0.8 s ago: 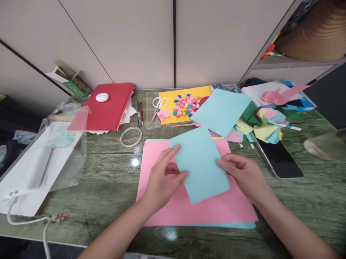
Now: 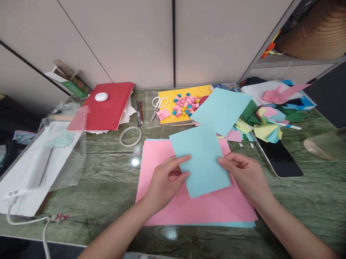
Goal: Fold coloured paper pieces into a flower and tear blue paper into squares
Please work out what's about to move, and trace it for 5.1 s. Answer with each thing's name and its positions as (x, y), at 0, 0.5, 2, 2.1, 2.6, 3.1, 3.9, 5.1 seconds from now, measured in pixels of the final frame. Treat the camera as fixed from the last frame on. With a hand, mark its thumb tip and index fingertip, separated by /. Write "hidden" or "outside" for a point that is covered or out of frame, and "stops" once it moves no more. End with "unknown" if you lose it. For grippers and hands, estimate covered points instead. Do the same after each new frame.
light blue paper sheet: (201, 160) (198, 156) (194, 150) (193, 149) (191, 144) (199, 164) (206, 216) (209, 217)
left hand: (187, 174)/(191, 159) (188, 176)/(189, 153) (187, 173)/(182, 148) (186, 172)/(182, 147) (186, 171)/(188, 156) (189, 178)/(186, 149) (196, 184)/(191, 187) (193, 181)/(186, 183)
right hand: (218, 159)/(221, 167) (219, 158)/(220, 166) (218, 159)/(221, 165) (218, 158)/(218, 161) (217, 160)/(218, 164) (215, 163)/(218, 168) (201, 182)/(201, 185) (201, 184)/(202, 188)

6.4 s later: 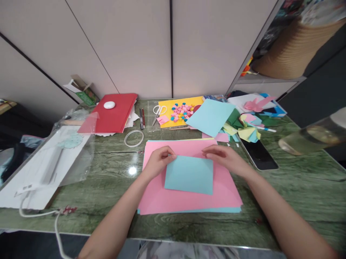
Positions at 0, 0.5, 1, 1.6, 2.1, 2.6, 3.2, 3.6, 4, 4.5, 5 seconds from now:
light blue paper sheet: (190, 175) (189, 193) (200, 181) (198, 179) (196, 195) (184, 171) (187, 195) (195, 183) (202, 173) (199, 194) (189, 179)
left hand: (176, 156)/(174, 158) (185, 174)/(188, 175) (173, 166)/(176, 168) (185, 165)/(187, 166) (187, 174)/(190, 174) (173, 154)/(173, 156) (187, 175)/(191, 176) (175, 167)/(180, 169) (168, 150)/(170, 151) (190, 172)/(192, 172) (178, 159)/(179, 161)
right hand: (209, 155)/(205, 154) (197, 174)/(196, 179) (206, 164)/(206, 167) (205, 163)/(203, 166) (201, 174)/(204, 179) (212, 155)/(211, 157) (192, 175)/(190, 178) (200, 166)/(200, 170) (210, 158)/(211, 162) (195, 171)/(192, 172) (210, 165)/(209, 166)

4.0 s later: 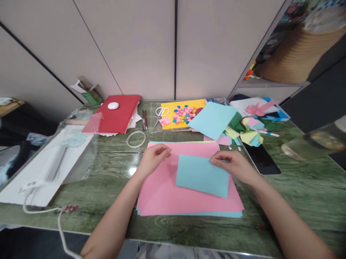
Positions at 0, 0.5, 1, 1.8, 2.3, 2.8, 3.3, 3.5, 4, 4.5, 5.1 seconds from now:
light blue paper sheet: (203, 176) (200, 197) (190, 181) (201, 193) (202, 193) (201, 193) (196, 191) (188, 183) (192, 185) (187, 200) (204, 175)
left hand: (170, 151)/(172, 152) (191, 174)/(193, 174) (180, 161)/(180, 163) (190, 174)/(193, 174) (185, 174)/(188, 176) (189, 168)/(188, 169) (186, 167)/(185, 169) (178, 160)/(177, 163) (181, 162)/(180, 164) (187, 179)/(190, 181) (171, 162)/(173, 163)
right hand: (212, 160)/(212, 165) (196, 173)/(193, 174) (211, 168)/(210, 169) (197, 174)/(195, 175) (198, 174)/(199, 177) (200, 173)/(200, 177) (204, 173)/(205, 177) (213, 171)/(214, 175) (202, 167)/(203, 171) (193, 178)/(193, 182) (213, 159)/(214, 163)

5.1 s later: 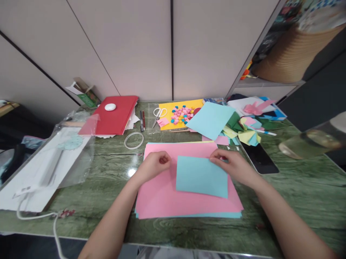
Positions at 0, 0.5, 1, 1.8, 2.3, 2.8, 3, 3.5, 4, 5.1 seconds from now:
light blue paper sheet: (202, 176) (196, 189) (198, 199) (187, 180) (192, 191) (196, 197) (197, 199) (186, 179) (197, 188) (203, 175)
left hand: (169, 163)/(171, 165) (186, 170)/(187, 172) (189, 174)/(190, 177) (178, 161)/(177, 164) (184, 167)/(185, 171) (188, 172)/(189, 174) (190, 175)/(191, 176) (175, 159)/(173, 162) (182, 169)/(186, 165) (170, 163)/(174, 163)
right hand: (211, 159)/(212, 164) (202, 169)/(200, 170) (199, 176)/(198, 178) unknown

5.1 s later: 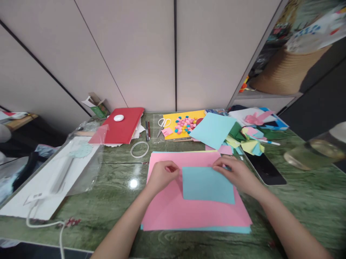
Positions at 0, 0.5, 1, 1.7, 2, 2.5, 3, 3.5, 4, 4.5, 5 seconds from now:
light blue paper sheet: (208, 184) (201, 189) (206, 211) (184, 179) (198, 194) (199, 212) (208, 179) (210, 218) (205, 228) (203, 227) (195, 225)
left hand: (175, 171)/(179, 172) (189, 174)/(187, 177) (197, 186)/(199, 184) (174, 162)/(173, 166) (187, 171)/(186, 175) (194, 189)/(196, 190) (174, 166)/(176, 167) (194, 186)/(187, 176) (195, 186)/(196, 182) (193, 190)/(189, 173) (186, 190)/(190, 184)
right hand: (216, 166)/(216, 170) (209, 171)/(209, 174) (202, 184)/(200, 186) (221, 172)/(222, 176) (205, 174)/(203, 176) (197, 187)/(197, 191) (216, 166)/(218, 171) (212, 175)/(204, 187) (198, 191)/(187, 175) (198, 186)/(192, 166) (199, 186)/(195, 188)

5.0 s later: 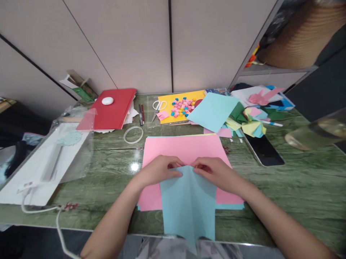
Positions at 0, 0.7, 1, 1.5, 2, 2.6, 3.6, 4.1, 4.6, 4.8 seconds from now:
light blue paper sheet: (191, 206) (197, 210) (195, 210) (196, 210) (199, 193) (194, 179) (191, 162) (194, 160) (193, 150) (192, 146)
left hand: (182, 174)/(186, 168) (193, 170)/(191, 174) (192, 170)/(191, 174) (194, 172)/(193, 177) (186, 164)/(182, 169) (179, 153)/(177, 160) (167, 143)/(166, 142) (166, 143)/(164, 138) (171, 147)/(168, 134) (170, 146)/(169, 137)
right hand: (196, 170)/(192, 172) (195, 169)/(193, 174) (195, 170)/(194, 174) (197, 171)/(196, 175) (201, 159)/(202, 165) (202, 152)/(202, 157) (217, 141)/(218, 143) (217, 139)/(217, 143) (218, 140)/(217, 136) (220, 138)/(221, 139)

